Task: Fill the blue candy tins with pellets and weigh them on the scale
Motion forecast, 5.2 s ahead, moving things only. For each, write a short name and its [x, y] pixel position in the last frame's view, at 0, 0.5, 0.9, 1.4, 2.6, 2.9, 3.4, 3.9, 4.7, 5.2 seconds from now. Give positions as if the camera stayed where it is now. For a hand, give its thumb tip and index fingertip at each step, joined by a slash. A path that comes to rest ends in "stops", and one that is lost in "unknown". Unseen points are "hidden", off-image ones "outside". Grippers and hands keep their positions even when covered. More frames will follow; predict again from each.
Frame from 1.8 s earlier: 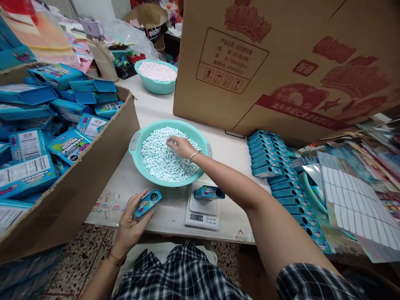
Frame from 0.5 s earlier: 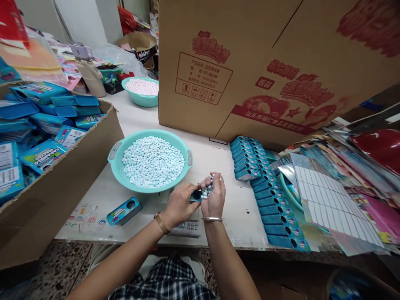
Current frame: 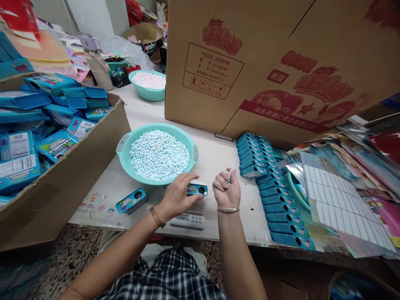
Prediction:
blue candy tin: [196, 190] [195, 190] [196, 190] [199, 190] [199, 191] [204, 189] [228, 169] [222, 168] stops
blue candy tin: [132, 201] [132, 201] [132, 201] [132, 201] [132, 201] [132, 201] [132, 201] [134, 203] [195, 190] [195, 190]
handful of pale blue pellets: [228, 177] [241, 189] [235, 186] [235, 188] [245, 197] [251, 207] [256, 210] [232, 187] [232, 186] [224, 185]
left hand: [201, 195]/[200, 179] [145, 193]/[142, 183] [190, 194]/[194, 189] [196, 180]/[200, 173] [205, 192]/[206, 184] [207, 192]/[210, 186] [232, 180]/[232, 154] [138, 207]/[137, 196] [174, 189]/[168, 171] [178, 200]/[176, 182]
right hand: [233, 167]/[229, 171] [245, 180]/[243, 183] [240, 177]/[236, 180] [241, 179]/[236, 182] [250, 187]/[241, 188] [257, 198]/[247, 198] [260, 204]/[255, 203] [234, 178]/[235, 180] [233, 174]/[232, 179] [225, 171]/[227, 180]

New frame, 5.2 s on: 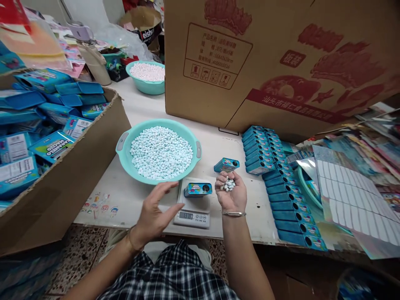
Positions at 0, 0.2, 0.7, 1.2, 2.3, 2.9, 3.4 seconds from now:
blue candy tin: [198, 190] [201, 189] [206, 188] [199, 189] stops
handful of pale blue pellets: [229, 185] [224, 184] [216, 185] hidden hidden hidden hidden
left hand: [180, 202]/[178, 183] [202, 198]/[205, 177] [208, 193]/[212, 182] [192, 192]/[189, 172] [192, 197]/[193, 183] [191, 195]/[191, 179] [166, 212]/[168, 198]
right hand: [231, 170]/[233, 179] [229, 169]/[229, 178] [228, 169]/[224, 179] [249, 174]/[250, 184] [231, 170]/[226, 179] [235, 169]/[232, 179] [266, 191]/[264, 200]

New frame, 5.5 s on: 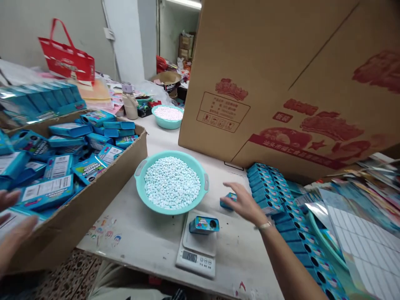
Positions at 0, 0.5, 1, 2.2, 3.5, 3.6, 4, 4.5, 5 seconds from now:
blue candy tin: [204, 225] [233, 210] hidden [235, 209] stops
blue candy tin: hidden hidden hidden [183, 193] [136, 180] [137, 179] [120, 178] [150, 159] [168, 176]
blue candy tin: hidden hidden hidden [115, 234] [140, 201] [126, 196] [89, 187] [149, 173] [167, 183]
right hand: [219, 198]/[218, 186] [236, 215]/[233, 204] [176, 181]/[174, 163] [179, 189]/[172, 190] [159, 197]/[157, 193] [163, 197]/[161, 190] [153, 203]/[145, 198] [174, 168]/[172, 165] [176, 163]/[176, 165]

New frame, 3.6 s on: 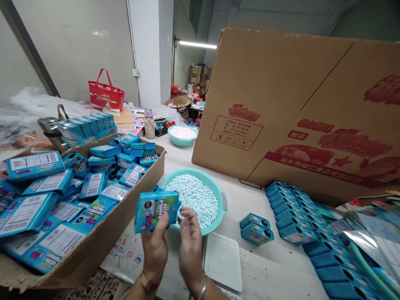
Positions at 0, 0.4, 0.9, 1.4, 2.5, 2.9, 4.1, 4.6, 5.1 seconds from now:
blue candy tin: [165, 196] [150, 194] [174, 176] [187, 193] [190, 191] [190, 193] [189, 190] [175, 190] [182, 192]
blue candy tin: [156, 212] [126, 202] [173, 190] [187, 200] [186, 194] [186, 196] [186, 195] [173, 201] [181, 202]
left hand: [164, 214]/[157, 203] [135, 201]/[134, 190] [178, 189]/[174, 179] [185, 205]/[187, 192] [187, 202]/[185, 183] [188, 203]/[186, 184] [187, 204]/[187, 186] [176, 209]/[174, 184] [180, 210]/[180, 187]
right hand: [189, 215]/[186, 208] [174, 221]/[166, 216] [192, 186]/[190, 182] [194, 180]/[193, 182] [194, 175]/[193, 178] [194, 175]/[193, 179] [190, 177]/[189, 182] [189, 204]/[191, 188] [196, 192]/[196, 195]

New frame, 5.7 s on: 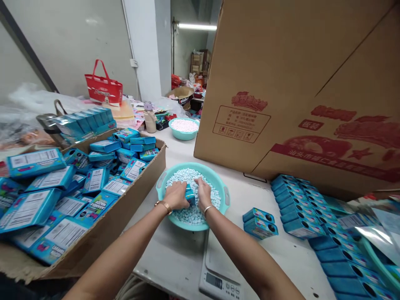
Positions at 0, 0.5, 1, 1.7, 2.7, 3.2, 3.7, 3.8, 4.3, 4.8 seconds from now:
blue candy tin: [189, 191] [191, 187] [189, 183] [187, 181] [187, 185] [191, 214] [236, 242] [234, 239] [234, 245] [234, 245]
blue candy tin: [188, 197] [186, 191] [183, 187] [183, 188] [186, 195] [184, 232] [235, 258] [233, 255] [164, 242] [164, 239]
left hand: [187, 204]/[187, 190] [188, 198]/[185, 181] [188, 193]/[182, 175] [185, 193]/[183, 177] [192, 202]/[186, 181] [190, 247]/[188, 200] [240, 276]/[237, 251] [239, 273]/[236, 249] [169, 249]/[164, 233] [166, 248]/[159, 227]
right hand: [199, 177]/[194, 181] [194, 170]/[191, 174] [192, 164]/[188, 168] [196, 167]/[189, 169] [197, 172]/[191, 173] [236, 185]/[229, 185] [280, 233]/[273, 232] [280, 236]/[273, 235] [261, 210]/[254, 209] [214, 198]/[210, 196]

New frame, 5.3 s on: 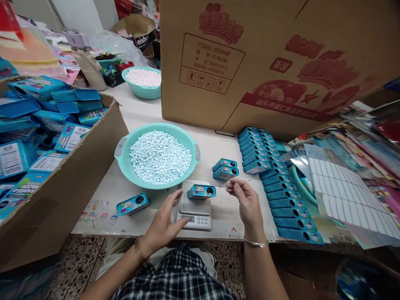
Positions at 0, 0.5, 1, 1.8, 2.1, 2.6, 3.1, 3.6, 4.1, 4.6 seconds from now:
blue candy tin: [201, 193] [199, 190] [200, 191] [204, 190] [229, 185] [226, 181] [226, 181] [226, 181] [226, 181] hidden
blue candy tin: [133, 204] [133, 204] [133, 204] [135, 206] [182, 204] [199, 192] stops
left hand: [186, 217]/[182, 190] [199, 202]/[194, 180] [168, 209]/[165, 197] [137, 212]/[131, 201] [180, 207]/[180, 196] [163, 206]/[155, 190] [117, 227]/[109, 219] [131, 224]/[128, 214] [150, 219]/[148, 211] [183, 206]/[182, 191]
right hand: [233, 184]/[229, 181] [236, 190]/[231, 187] [244, 187]/[239, 184] [208, 195]/[206, 185] [232, 189]/[230, 180] [237, 184]/[236, 177] [159, 177]/[159, 164] [163, 149]/[164, 152] [207, 156]/[206, 160] [211, 186]/[211, 190]

